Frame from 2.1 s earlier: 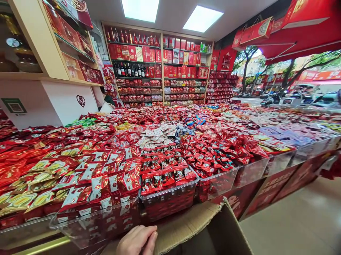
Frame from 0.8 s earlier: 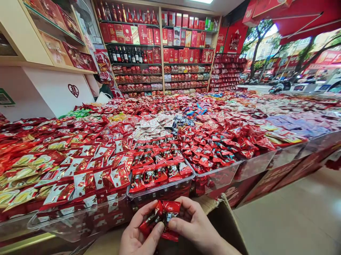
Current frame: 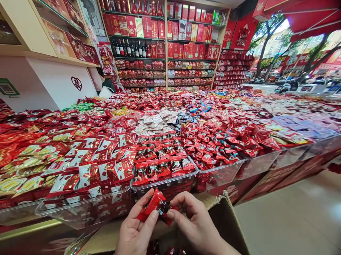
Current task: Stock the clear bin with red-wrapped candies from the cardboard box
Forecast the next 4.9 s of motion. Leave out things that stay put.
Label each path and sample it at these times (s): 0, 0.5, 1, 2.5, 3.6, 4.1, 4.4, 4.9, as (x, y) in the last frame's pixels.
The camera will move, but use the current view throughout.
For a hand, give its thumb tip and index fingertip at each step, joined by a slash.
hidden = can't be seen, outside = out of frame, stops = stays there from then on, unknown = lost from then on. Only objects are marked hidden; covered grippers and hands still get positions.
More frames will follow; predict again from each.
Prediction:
red-wrapped candy: (166, 211) (160, 215) (161, 184) hidden hidden hidden hidden hidden
red-wrapped candy: (152, 206) (145, 205) (136, 204) (131, 210) (133, 208) (147, 201) (157, 192) hidden
right hand: (169, 211)/(170, 209) (160, 245)/(153, 241) (171, 190)/(171, 192) (160, 157)/(158, 149) (158, 151)/(158, 149) (154, 191)/(159, 202) (166, 189)/(163, 182) (174, 136)/(175, 134)

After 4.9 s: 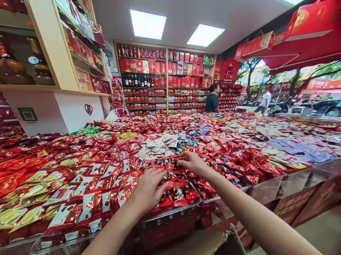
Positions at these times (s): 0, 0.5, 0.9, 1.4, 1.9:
left hand: (165, 185)/(169, 174) (168, 180)/(170, 172) stops
right hand: (178, 162)/(178, 159) (174, 169)/(172, 164) (173, 169)/(171, 166) (174, 167)/(171, 163) (168, 200)/(168, 198)

